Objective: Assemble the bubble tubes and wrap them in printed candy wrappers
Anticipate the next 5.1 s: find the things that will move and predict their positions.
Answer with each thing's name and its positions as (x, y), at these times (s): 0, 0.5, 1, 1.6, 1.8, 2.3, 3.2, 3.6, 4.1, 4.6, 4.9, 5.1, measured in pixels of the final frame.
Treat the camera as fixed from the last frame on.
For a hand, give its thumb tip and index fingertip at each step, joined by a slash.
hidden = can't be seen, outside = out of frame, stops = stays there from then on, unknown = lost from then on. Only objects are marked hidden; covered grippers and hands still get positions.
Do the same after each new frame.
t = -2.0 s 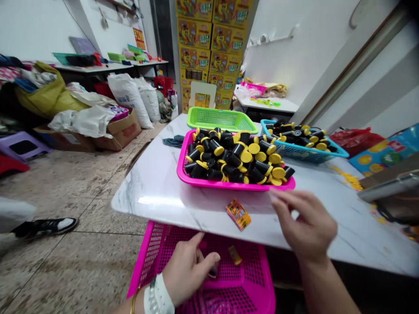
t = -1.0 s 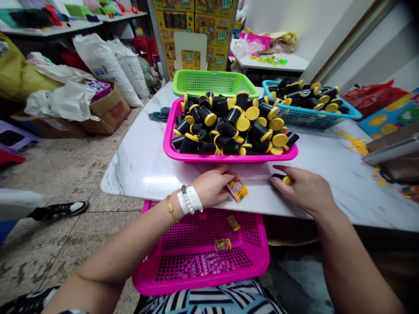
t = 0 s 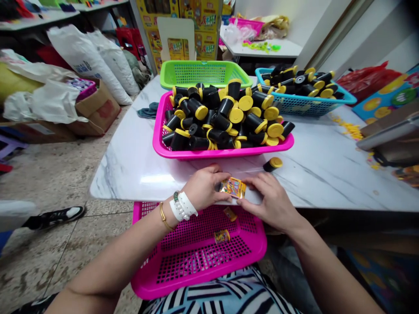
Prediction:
stack of orange printed wrappers: (233, 188) (252, 181) (251, 184) (247, 181) (248, 180) (242, 178) stops
yellow printed wrapper sleeve: hidden hidden hidden hidden hidden hidden (222, 192) (218, 215) (219, 227) (215, 223) (209, 220) (214, 218)
left hand: (233, 199)/(231, 178) (247, 190)/(248, 166) (242, 198)/(240, 178) (248, 204)/(239, 185) (251, 209)/(241, 179) (243, 209)/(237, 187) (220, 215)/(218, 216) (218, 217)/(219, 220) (211, 223)/(212, 224) (208, 227)/(208, 225) (206, 221)/(204, 224) (210, 218)/(207, 224)
right hand: (239, 197)/(240, 182) (258, 194)/(260, 175) (256, 200)/(257, 179) (258, 186)/(254, 177) (260, 191)/(260, 177) (252, 186)/(253, 175) (229, 207)/(225, 192) (224, 226)/(216, 218) (225, 221)/(226, 231) (225, 219)/(222, 226) (241, 206)/(237, 202) (270, 170)/(277, 164)

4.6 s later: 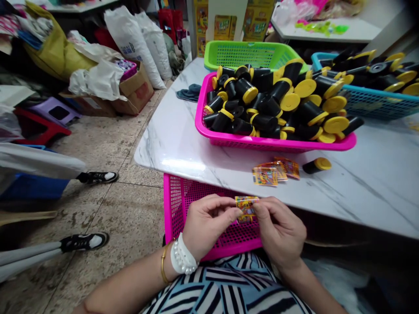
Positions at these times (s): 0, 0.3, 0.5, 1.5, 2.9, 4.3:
black bubble tube with yellow cap: (317, 166) (317, 166) (318, 163) hidden (261, 212) (242, 216)
yellow printed wrapper sleeve: (246, 208) (238, 203) (244, 203) (247, 200) (254, 210) (241, 214)
left hand: (240, 208)/(238, 207) (236, 203)/(233, 206) (241, 202)/(235, 207) (246, 189)/(243, 195) (257, 216)/(254, 197) (244, 208)/(241, 217)
right hand: (256, 207)/(253, 212) (277, 197)/(275, 193) (316, 169)/(327, 163) unknown

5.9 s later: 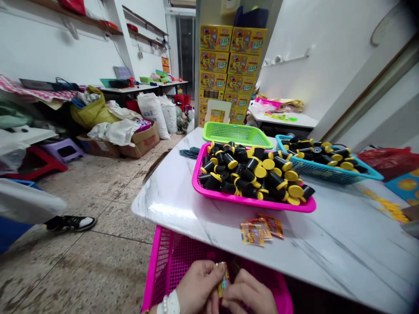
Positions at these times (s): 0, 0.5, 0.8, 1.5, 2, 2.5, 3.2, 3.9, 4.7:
black bubble tube with yellow cap: hidden (248, 184) (234, 251) (232, 224) (233, 226) (233, 226) (233, 226) (233, 226) (243, 254)
yellow printed wrapper sleeve: hidden hidden hidden (245, 234) (224, 265) (224, 241) (228, 266) (224, 267) (213, 257)
left hand: (225, 261)/(227, 291) (233, 277)/(230, 264) (235, 254)/(233, 243) (237, 233)/(232, 219) (226, 270)/(226, 276) (219, 242)/(221, 251) (214, 263)/(214, 275) (218, 272)/(219, 266) (208, 254)/(208, 258)

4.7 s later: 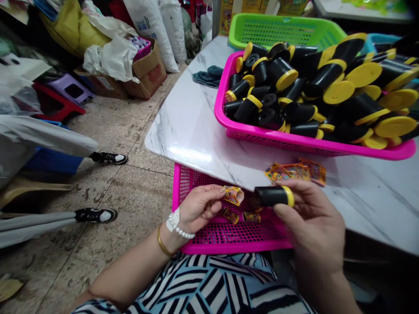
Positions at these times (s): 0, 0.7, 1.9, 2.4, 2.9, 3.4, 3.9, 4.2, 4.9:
black bubble tube with yellow cap: (274, 196) (264, 200) (260, 204) (262, 212) (252, 219) (251, 219) (258, 218) (251, 222) (249, 224)
yellow printed wrapper sleeve: (234, 195) (243, 196) (239, 199) (240, 208) (235, 212) (236, 213) (241, 210) (235, 209) (231, 212)
left hand: (229, 193)/(228, 195) (242, 193)/(240, 196) (237, 194)/(232, 200) (235, 202)/(231, 200) (253, 232)/(250, 213) (254, 228)/(256, 210) (241, 209)/(240, 201) (238, 210)/(231, 211) (243, 229)/(237, 209)
right hand: (266, 199)/(274, 181) (263, 202)/(272, 194) (258, 209)/(269, 201) (255, 223)/(269, 205) (253, 227)/(251, 214) (262, 228)/(260, 219) (265, 229)/(263, 218) (261, 234)/(258, 224) (253, 234)/(254, 224)

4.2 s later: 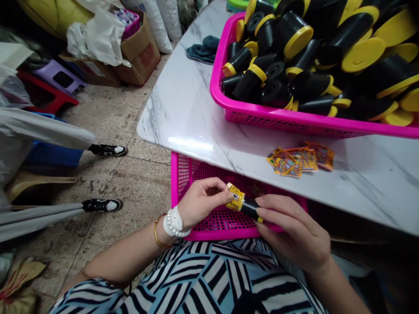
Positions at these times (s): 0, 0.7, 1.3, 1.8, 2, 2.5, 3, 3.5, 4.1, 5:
black bubble tube with yellow cap: (251, 209) (248, 212) (244, 211) (254, 207) (249, 208) (245, 201) (245, 203) (246, 206) (234, 204) (238, 206)
yellow printed wrapper sleeve: (234, 197) (230, 200) (227, 200) (235, 193) (231, 198) (230, 195) (229, 200) (230, 203) (229, 201) (236, 206)
left hand: (237, 198)/(229, 199) (241, 217)/(236, 197) (234, 201)/(232, 201) (220, 192)/(217, 186) (236, 219)/(243, 186) (243, 215)/(246, 191) (243, 222)/(247, 188) (239, 211)/(239, 196) (240, 207)/(238, 196) (244, 217)/(246, 204)
right hand: (261, 221)/(258, 212) (253, 222)/(254, 212) (248, 225)/(251, 210) (253, 222)/(259, 207) (252, 224)/(258, 207) (250, 216)/(254, 201) (254, 214)/(250, 201) (256, 212)/(253, 206) (245, 216)/(244, 201) (242, 210)/(241, 201)

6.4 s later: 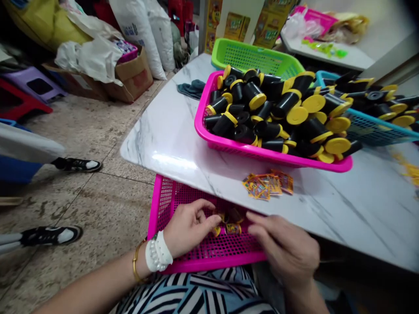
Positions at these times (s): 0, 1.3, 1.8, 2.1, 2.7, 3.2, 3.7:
yellow printed wrapper sleeve: hidden (240, 207) (233, 203) (230, 207) (211, 195) (212, 173) (211, 167)
left hand: (221, 217)/(217, 212) (232, 213)/(231, 210) (218, 205)/(216, 197) (224, 213)/(225, 206) (213, 193)/(210, 197) (211, 169)/(212, 171) (208, 164)/(206, 167)
right hand: (248, 223)/(248, 208) (242, 206)/(240, 219) (236, 204)/(235, 218) (233, 208)/(230, 215) (230, 195)/(228, 203) (235, 143)/(242, 130) unknown

